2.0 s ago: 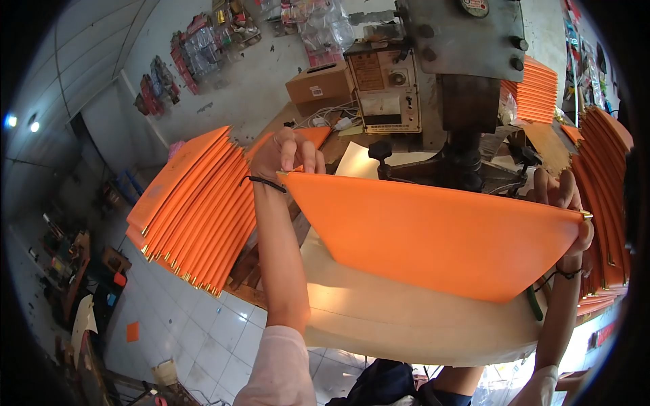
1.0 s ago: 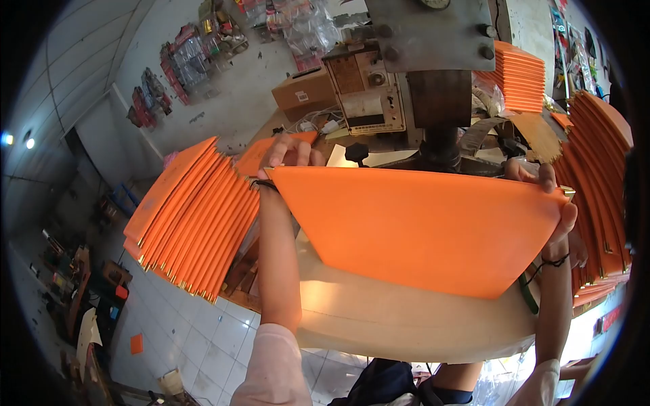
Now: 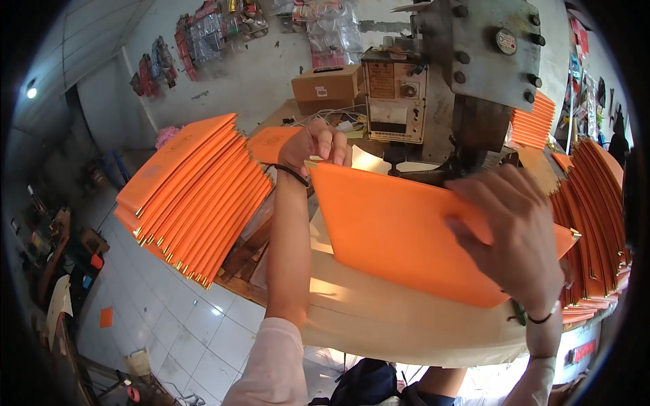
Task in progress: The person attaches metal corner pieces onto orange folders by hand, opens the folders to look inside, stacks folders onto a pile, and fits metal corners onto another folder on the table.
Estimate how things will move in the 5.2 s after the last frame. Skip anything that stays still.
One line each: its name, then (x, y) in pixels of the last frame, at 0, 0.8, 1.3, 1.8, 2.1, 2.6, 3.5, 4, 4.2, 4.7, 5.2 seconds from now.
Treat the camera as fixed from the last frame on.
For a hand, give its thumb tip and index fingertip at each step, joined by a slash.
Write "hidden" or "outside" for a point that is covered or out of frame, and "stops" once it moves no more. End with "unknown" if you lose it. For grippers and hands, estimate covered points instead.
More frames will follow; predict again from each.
orange folder with gold corners: (421, 233) (427, 219) (423, 221) (440, 234) (438, 233) (437, 235) (433, 231) (433, 220) (422, 217) (421, 226) (421, 224)
left hand: (299, 176)/(319, 157) (306, 170)/(323, 150) (301, 176)/(321, 157) (305, 172)/(322, 152) (306, 170)/(320, 149) (302, 171)/(317, 155) (300, 177)/(315, 159) (309, 168)/(321, 152) (305, 173)/(320, 153) (317, 168)/(312, 153) (310, 149)/(322, 143)
right hand: (468, 221)/(468, 191) (441, 247)/(437, 205) (434, 255)/(429, 205) (428, 303)/(420, 269) (420, 321)/(416, 270) (413, 319)/(417, 263) (429, 299)/(418, 248) (424, 285)/(427, 228) (425, 276)/(429, 220) (442, 240)/(443, 193) (453, 233)/(453, 188)

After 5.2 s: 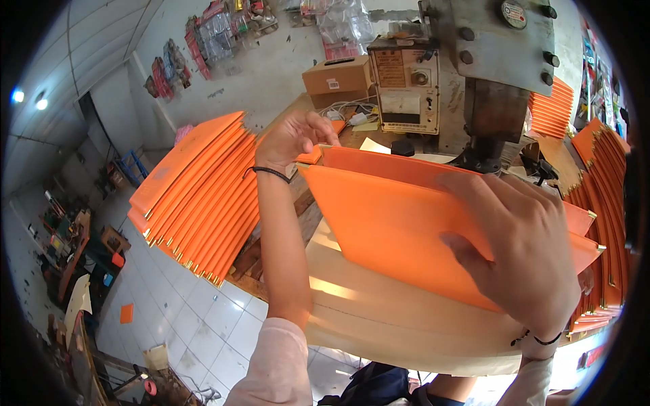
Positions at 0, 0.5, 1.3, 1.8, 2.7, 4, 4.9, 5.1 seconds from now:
orange folder with gold corners: (427, 227) (471, 231) (500, 233) (507, 231) (501, 226) (470, 224) (464, 225) (463, 226)
left hand: (307, 146)/(321, 138) (353, 152)/(360, 140) (347, 164)/(354, 146) (352, 155)/(355, 143) (322, 140)/(327, 135) (329, 142)/(333, 138) (323, 152)/(338, 139) (323, 151)/(338, 139)
right hand: (462, 239)/(462, 187) (536, 322)/(558, 278) (594, 267)/(605, 237) (603, 238)/(602, 223) (598, 206)/(595, 201) (591, 206)/(592, 204) (593, 212)/(593, 186) (592, 219)/(595, 190)

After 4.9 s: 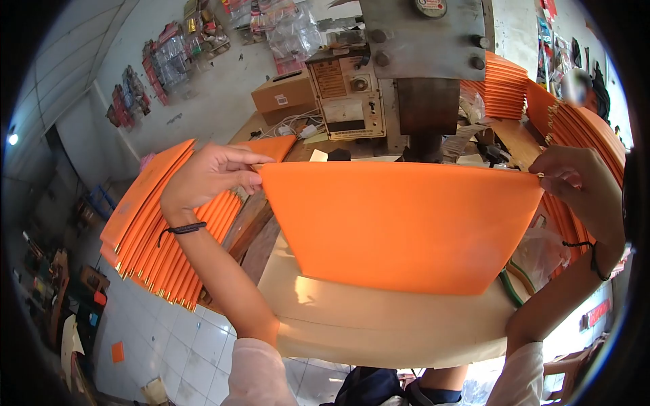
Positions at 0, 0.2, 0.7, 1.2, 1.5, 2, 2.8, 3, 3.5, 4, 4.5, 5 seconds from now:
orange folder with gold corners: (398, 225) (396, 227) (396, 232) (395, 232) (396, 237) (394, 254) (392, 234) (390, 235) (395, 231) (392, 234) (393, 235) (381, 235)
left hand: (258, 174)/(272, 159) (256, 173)/(271, 159) (263, 163)/(270, 159) (266, 162)/(266, 164) (265, 163)/(266, 162) (271, 172)/(263, 164) (279, 183)/(258, 162) (279, 185)/(257, 162) (278, 182)/(257, 162) (259, 166)/(264, 157) (260, 167)/(266, 156) (269, 168)/(264, 161)
right hand: (550, 188)/(546, 161) (550, 195)/(549, 166) (555, 233)/(561, 208) (552, 240)/(561, 217) (553, 281)/(562, 246) (546, 308)/(552, 262) (524, 289)/(511, 228) (517, 291)/(503, 213) (502, 271)/(482, 198) (501, 281)/(483, 235) (499, 290)/(478, 251) (495, 291)/(488, 249)

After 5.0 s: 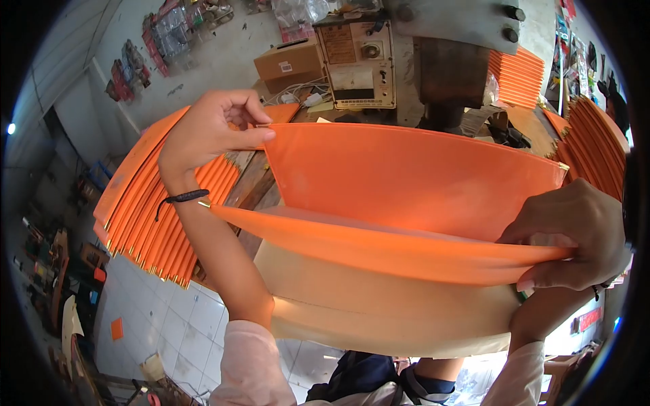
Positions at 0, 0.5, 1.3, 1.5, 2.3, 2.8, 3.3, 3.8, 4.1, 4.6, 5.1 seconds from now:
orange folder with gold corners: (398, 215) (388, 216) (386, 209) (382, 207) (402, 200) (446, 203) (413, 209) (388, 215) (390, 235) (450, 256) (467, 246)
left hand: (268, 132)/(263, 124) (258, 128)/(263, 119) (254, 129)/(264, 120) (250, 131)/(261, 120) (251, 135)/(259, 124) (250, 134)/(260, 122) (255, 135)/(264, 123) (255, 127)/(269, 120) (257, 128)/(265, 125) (255, 130)/(256, 127) (249, 144)/(246, 131)
right hand: (518, 291)/(514, 242) (517, 295)/(514, 241) (531, 229)/(533, 177) (535, 220)/(535, 169) (566, 185)/(567, 159) (574, 179)/(568, 163) (572, 189)/(575, 163) (586, 242)/(592, 219) (586, 290)/(593, 266) (582, 322)/(589, 301) (587, 325)/(593, 307)

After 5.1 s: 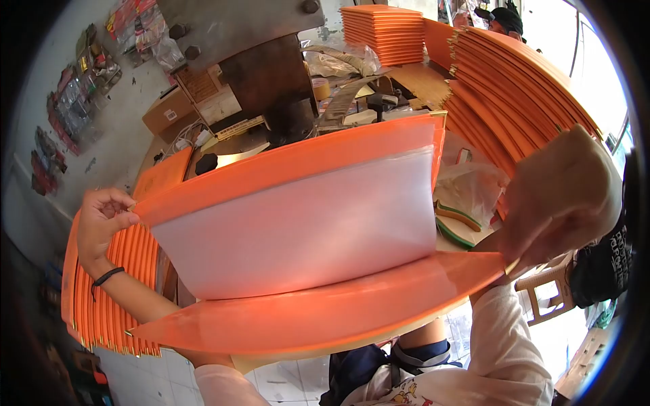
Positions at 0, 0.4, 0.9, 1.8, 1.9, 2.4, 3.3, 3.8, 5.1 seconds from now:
orange folder with gold corners: (310, 249) (259, 233) (246, 244) outside (265, 404) (268, 341) (257, 328) stops
left hand: (135, 217)/(130, 207) (122, 208)/(129, 211) (138, 219)/(137, 211) outside outside (319, 399)/(326, 401) (352, 342)/(340, 326) (351, 340)/(350, 328) (347, 338)/(348, 327)
right hand: (536, 265)/(536, 243) (461, 142)/(468, 120) (444, 125)/(440, 118) (399, 311)/(382, 309) (379, 306)/(363, 305) (350, 278)/(335, 266) (368, 281)/(361, 273) (371, 277)/(361, 268) (365, 278)/(359, 267)

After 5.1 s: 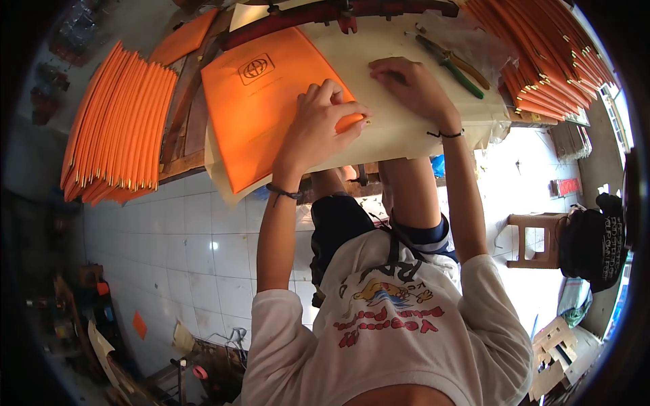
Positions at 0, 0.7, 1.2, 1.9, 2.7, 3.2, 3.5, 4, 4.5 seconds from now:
orange folder with gold corners: (274, 107) (274, 98) (273, 94) (274, 90) (288, 99) (285, 88) (285, 87) (284, 90) (282, 102)
left hand: (362, 127)/(365, 116) (363, 124)/(361, 114) (362, 125)/(365, 111) (363, 122)/(362, 105) (370, 125)/(364, 112) (367, 125)/(366, 115) (367, 125)/(366, 114) (364, 120)/(364, 101) (342, 128)/(342, 109)
right hand: (384, 76)/(379, 70) (383, 71)/(377, 66) (383, 71)/(378, 65) (381, 64)/(377, 61) (389, 74)/(383, 70) (394, 74)/(386, 71) (392, 76)/(385, 72) (371, 112)/(373, 97) (367, 120)/(365, 104)

